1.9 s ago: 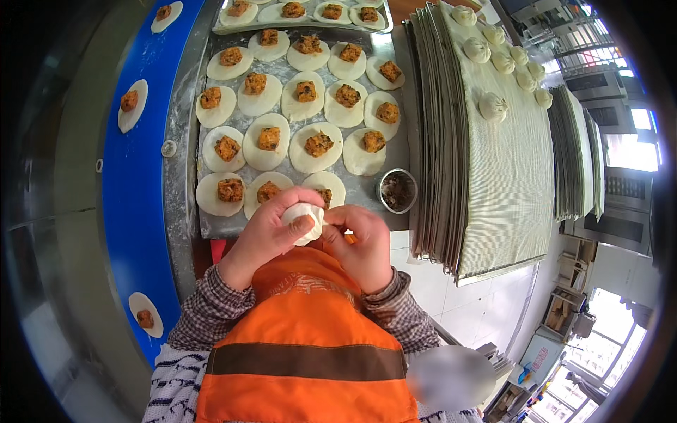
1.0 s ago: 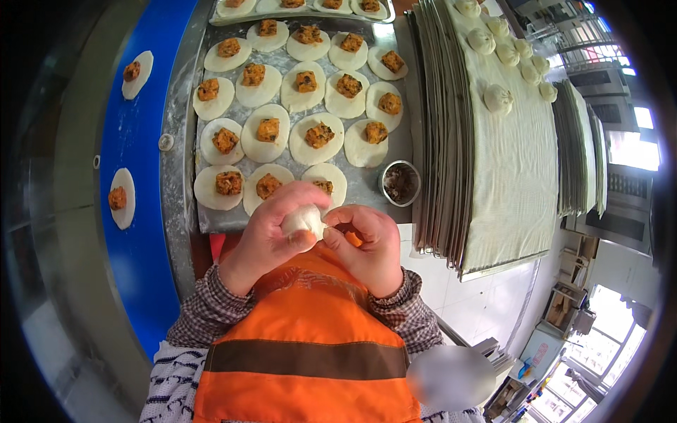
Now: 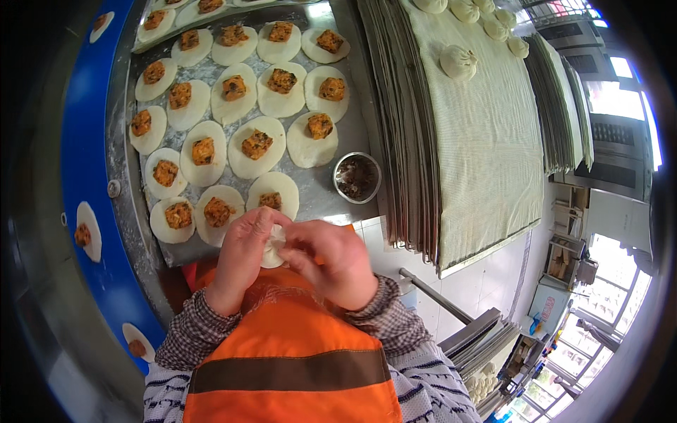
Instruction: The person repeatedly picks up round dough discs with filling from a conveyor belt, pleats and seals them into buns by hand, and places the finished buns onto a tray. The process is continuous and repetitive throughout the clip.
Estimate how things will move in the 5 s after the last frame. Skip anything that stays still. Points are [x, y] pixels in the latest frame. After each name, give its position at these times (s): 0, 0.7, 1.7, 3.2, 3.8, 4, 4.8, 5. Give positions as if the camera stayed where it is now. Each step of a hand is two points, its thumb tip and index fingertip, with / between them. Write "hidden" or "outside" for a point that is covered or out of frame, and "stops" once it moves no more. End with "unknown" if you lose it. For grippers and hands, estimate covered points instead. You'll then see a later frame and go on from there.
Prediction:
pleated white bun: [273, 246] [270, 217] [309, 223] [424, 230] [469, 51] [489, 71] hidden hidden
pleated white bun: [458, 62] [458, 62] [458, 62] [458, 62] [458, 62] [458, 62] [451, 45] [464, 63]
left hand: [263, 209]/[286, 224] [253, 179]/[291, 210] [292, 162]/[324, 201] [387, 133]/[411, 125] [104, 205]/[145, 193] [79, 210]/[111, 198] [72, 295]/[83, 277] [69, 287]/[85, 271]
right hand: [284, 258]/[289, 237] [348, 181]/[354, 181] [337, 227]/[340, 212] [390, 252]/[418, 185] [465, 64]/[473, 46] [481, 80]/[492, 60] [442, 56]/[450, 41] [454, 70]/[469, 55]

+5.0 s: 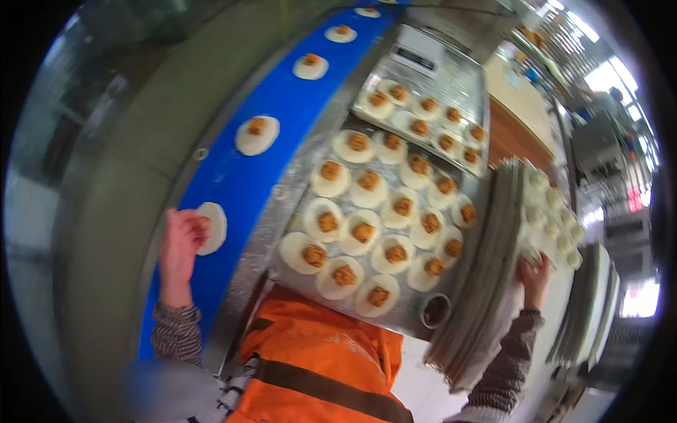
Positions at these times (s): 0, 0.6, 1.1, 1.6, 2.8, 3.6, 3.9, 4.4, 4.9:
dough wrapper with orange filling: [257, 135] [225, 189] [210, 238] [342, 294] [354, 297] [364, 296] [365, 299] [373, 292] [372, 287]
left hand: [171, 211]/[196, 217] [228, 180]/[214, 179] [212, 227]/[215, 214] [347, 290]/[358, 276] [360, 302]/[367, 286] [371, 292]/[380, 287] [367, 303]/[377, 293] [370, 297]/[380, 284] [375, 283]/[379, 277]
right hand: [523, 260]/[537, 251] [498, 323]/[514, 304] [395, 329]/[402, 311] [374, 295]/[372, 288] [383, 303]/[384, 298] [385, 303]/[391, 293] stops

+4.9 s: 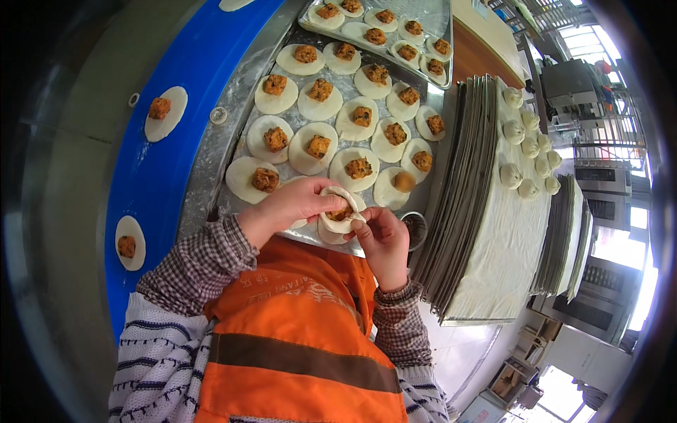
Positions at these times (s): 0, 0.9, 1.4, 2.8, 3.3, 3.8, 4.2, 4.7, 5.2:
dough wrapper with orange filling: [338, 209] [336, 205] [329, 210] [326, 228] [329, 227] [326, 230] [331, 245] [343, 230] [348, 215]
left hand: [342, 203]/[346, 198] [330, 172]/[346, 190] [322, 172]/[338, 195] [346, 208]/[350, 214] [353, 220]/[352, 219] [346, 187]/[349, 219] [356, 203]/[358, 246] [361, 189]/[367, 226] [351, 161]/[370, 207]
right hand: [353, 222]/[357, 214] [346, 216]/[354, 210] [340, 224]/[347, 212] [341, 240]/[351, 227] [346, 243]/[354, 232] [341, 247]/[346, 226] [346, 267]/[347, 249] [397, 237]/[407, 231] [405, 236]/[407, 235]

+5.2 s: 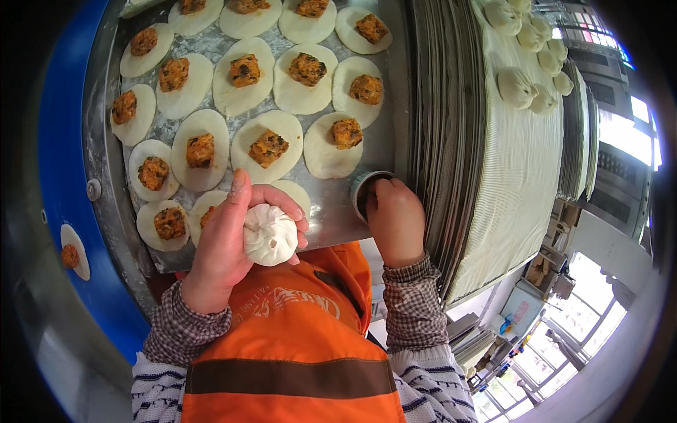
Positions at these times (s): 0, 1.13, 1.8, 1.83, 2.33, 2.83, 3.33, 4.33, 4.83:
dough wrapper with orange filling: [270, 234] [323, 307] [577, 171] [577, 158] [549, 109] [561, 117] stops
dough wrapper with orange filling: hidden hidden hidden hidden hidden hidden [36, 207] [81, 381] [223, 299]
left hand: [232, 169]/[292, 216] [331, 260]/[346, 285] [542, 153]/[513, 136] [508, 145]/[492, 141] [90, 251]/[129, 236] [61, 163]/[40, 153] [59, 167]/[50, 166] [88, 279]/[83, 257] [210, 302]/[222, 239]
right hand: [377, 197]/[379, 195] [338, 326]/[355, 323] [561, 174]/[579, 157] [561, 162]/[577, 147] [539, 111]/[549, 101] [571, 168]/[577, 153] [541, 206]/[544, 191] [373, 280]/[372, 268] [264, 267]/[259, 251]

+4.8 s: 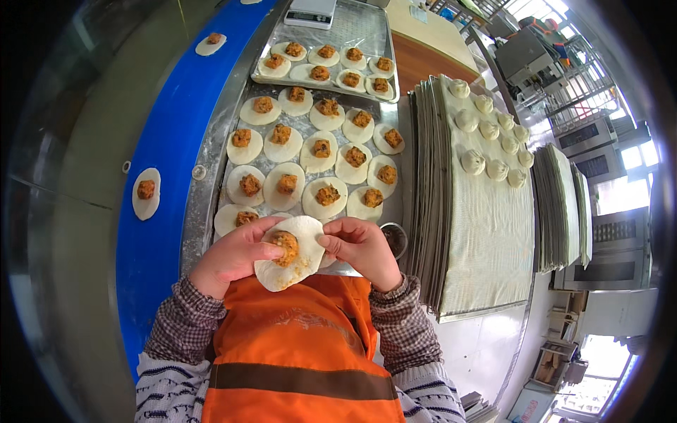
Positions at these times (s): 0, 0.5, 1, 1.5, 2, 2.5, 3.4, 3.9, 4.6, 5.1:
dough wrapper with orange filling: [289, 252] [297, 254] [304, 251] [312, 251] [315, 248] [314, 241] [314, 246] [309, 245] [307, 240] [314, 247]
left hand: [280, 251]/[296, 225] [298, 259]/[308, 234] [308, 251]/[315, 236] [312, 253]/[320, 235] [313, 254]/[324, 239] [314, 244]/[321, 225] [309, 248]/[321, 235] [307, 246]/[319, 233] [295, 218]/[306, 227] [300, 226]/[313, 232]
right hand: [322, 237]/[318, 235] [326, 246]/[326, 241] [328, 248]/[328, 238] [327, 249]/[329, 238] [327, 245]/[328, 236] [331, 243]/[335, 234] [324, 250]/[328, 239] [322, 252]/[326, 237] [317, 250]/[322, 242] [314, 255]/[321, 246]

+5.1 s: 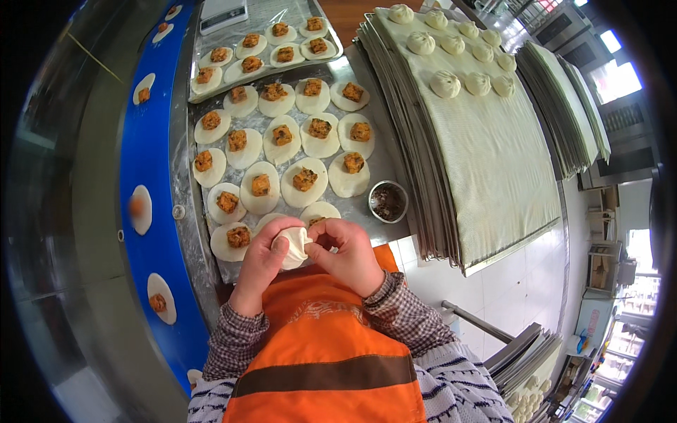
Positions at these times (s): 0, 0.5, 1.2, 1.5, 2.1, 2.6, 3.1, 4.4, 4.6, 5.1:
dough wrapper with orange filling: [292, 247] [288, 253] [285, 255] [287, 257] [286, 257] [289, 256] [296, 262] [301, 228] [303, 228] [308, 233]
left hand: [276, 228]/[300, 225] [282, 237]/[299, 233] [276, 240]/[295, 237] [272, 221]/[298, 235] [274, 226]/[297, 237] [280, 225]/[295, 234] [292, 221]/[311, 241] [278, 193]/[309, 214] [279, 192]/[311, 215] [284, 195]/[316, 220]
right hand: [308, 248]/[311, 236] [309, 252]/[310, 242] [305, 251]/[305, 247] [306, 258]/[306, 249] [304, 259]/[303, 248] [305, 267]/[304, 251] [312, 277]/[302, 261] [381, 204]/[385, 203] [384, 203]/[387, 202] [378, 202]/[383, 202]

